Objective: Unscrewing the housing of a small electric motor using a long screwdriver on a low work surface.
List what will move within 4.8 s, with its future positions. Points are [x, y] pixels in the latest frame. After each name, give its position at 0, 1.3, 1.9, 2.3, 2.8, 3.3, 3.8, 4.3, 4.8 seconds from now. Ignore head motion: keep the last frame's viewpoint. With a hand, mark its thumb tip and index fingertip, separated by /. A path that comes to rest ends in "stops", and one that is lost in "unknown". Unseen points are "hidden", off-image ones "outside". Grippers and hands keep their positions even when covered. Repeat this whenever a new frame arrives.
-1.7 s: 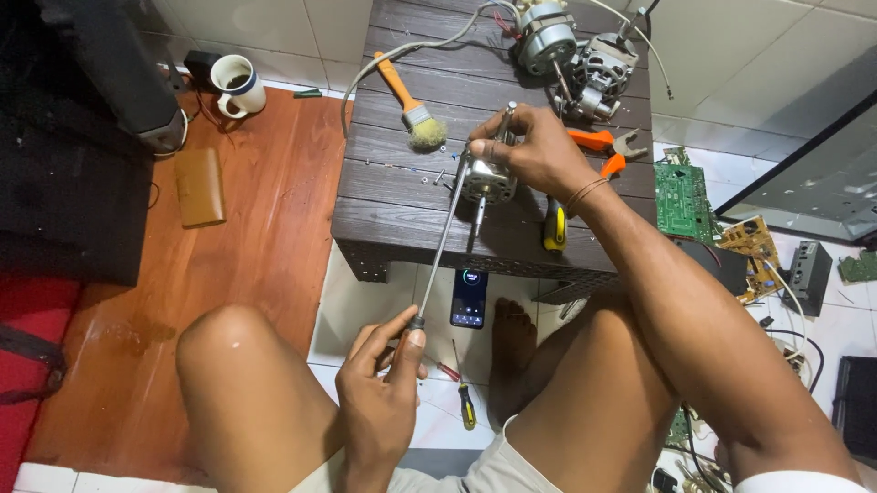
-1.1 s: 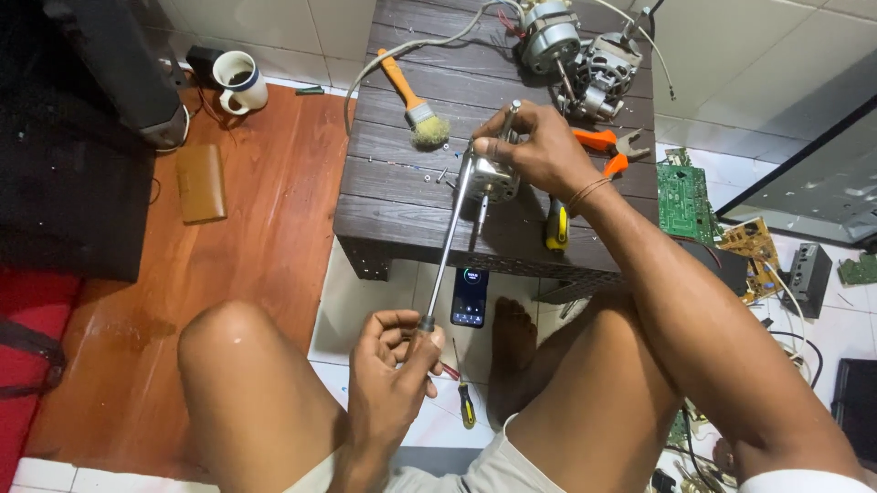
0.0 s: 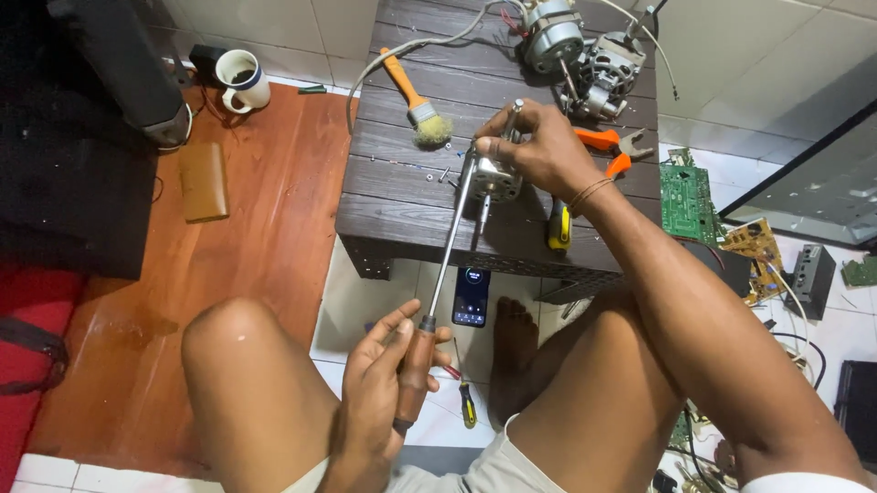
long screwdriver with brown handle: [436, 296] [438, 286] [438, 289] [438, 291] [439, 289] [446, 291] [443, 290] [442, 294] [457, 286]
left hand: [407, 326]/[415, 304] [414, 325]/[429, 307] [404, 322]/[426, 307] [412, 327]/[425, 305] [412, 322]/[425, 303] [415, 319]/[443, 305] [408, 313]/[435, 297] [415, 322]/[436, 316] [441, 331]/[452, 308]

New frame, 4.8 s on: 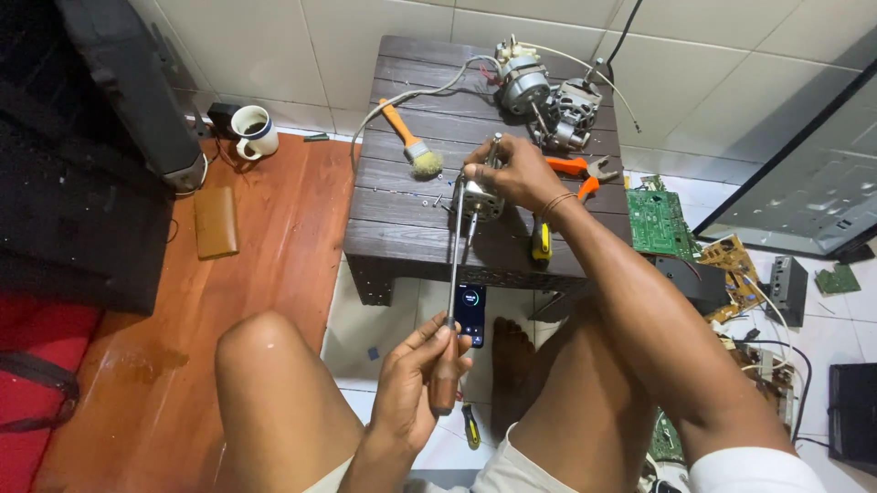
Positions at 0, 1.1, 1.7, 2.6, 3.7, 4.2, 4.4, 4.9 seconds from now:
long screwdriver with brown handle: [452, 296] [458, 261] [455, 261] [461, 263] [458, 257] [463, 258] [467, 257] [454, 279]
small silver electric motor with shaft: [481, 196] [500, 171] [497, 170] stops
left hand: [439, 335]/[449, 316] [447, 284]/[448, 275] [441, 282]/[448, 278] [464, 289]/[460, 285] [455, 280]/[468, 274] [447, 269]/[468, 266] [462, 265]/[474, 272] [457, 277]/[462, 293]
right hand: [467, 171]/[471, 167] [493, 137]/[489, 136] [490, 139]/[488, 137] [488, 143]/[486, 137] [486, 133]/[481, 133] [486, 134]/[483, 138] stops

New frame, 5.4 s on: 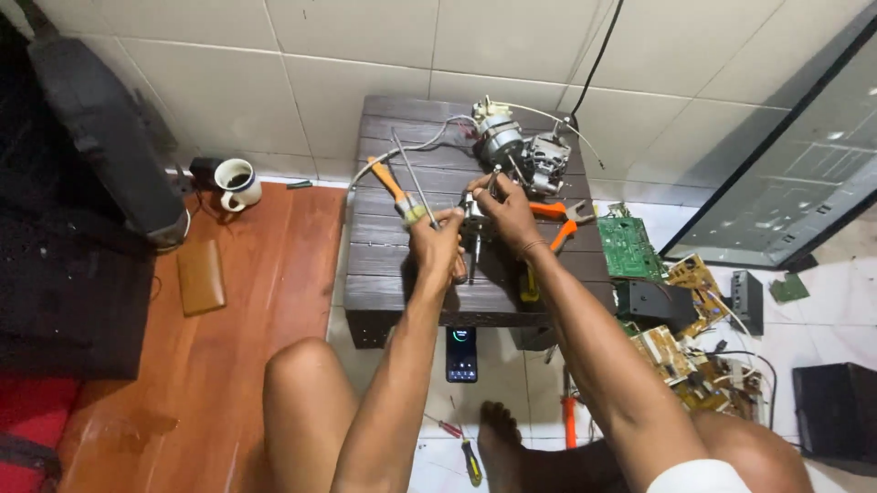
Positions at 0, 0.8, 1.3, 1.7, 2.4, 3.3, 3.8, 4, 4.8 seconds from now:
long screwdriver with brown handle: [428, 208] [416, 216] [366, 236] [372, 241] [377, 241] stops
small silver electric motor with shaft: [480, 218] [470, 216] [473, 213] [477, 216] [481, 223] [479, 216] [480, 213] [467, 208] [441, 212]
left hand: [460, 218]/[453, 216] [439, 231]/[436, 232] [388, 257]/[393, 258] [393, 267]/[397, 266] [397, 266]/[402, 265] stops
right hand: [472, 194]/[469, 189] [469, 193]/[465, 189] [459, 190]/[463, 190] [453, 197]/[455, 190] [449, 202]/[452, 194] [496, 202]/[496, 193] [476, 233]/[487, 186] [461, 217]/[479, 175] [444, 232]/[440, 172]

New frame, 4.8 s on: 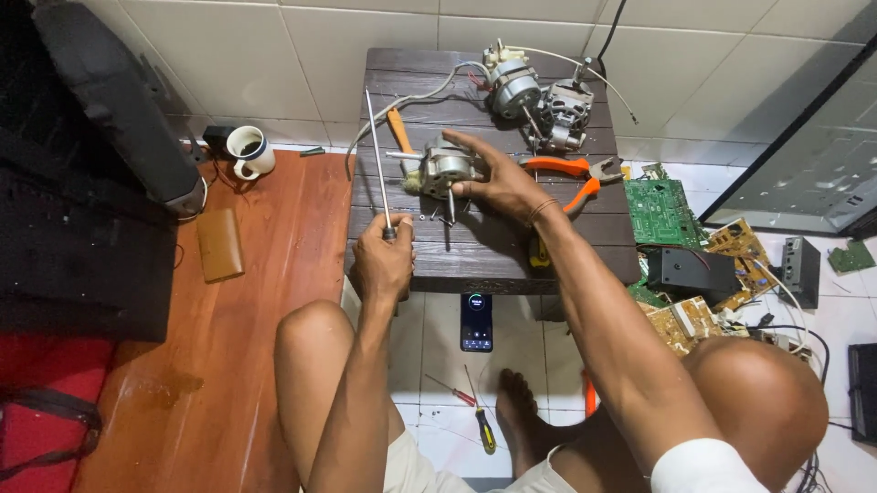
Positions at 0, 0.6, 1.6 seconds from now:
long screwdriver with brown handle: [384, 197] [381, 196] [462, 232]
small silver electric motor with shaft: [447, 170] [463, 124] [467, 142]
left hand: [403, 224]/[409, 222] [400, 220]/[407, 220] [456, 271]/[451, 246]
right hand: [450, 192]/[445, 126] [471, 147]/[477, 98] [473, 161]/[491, 125]

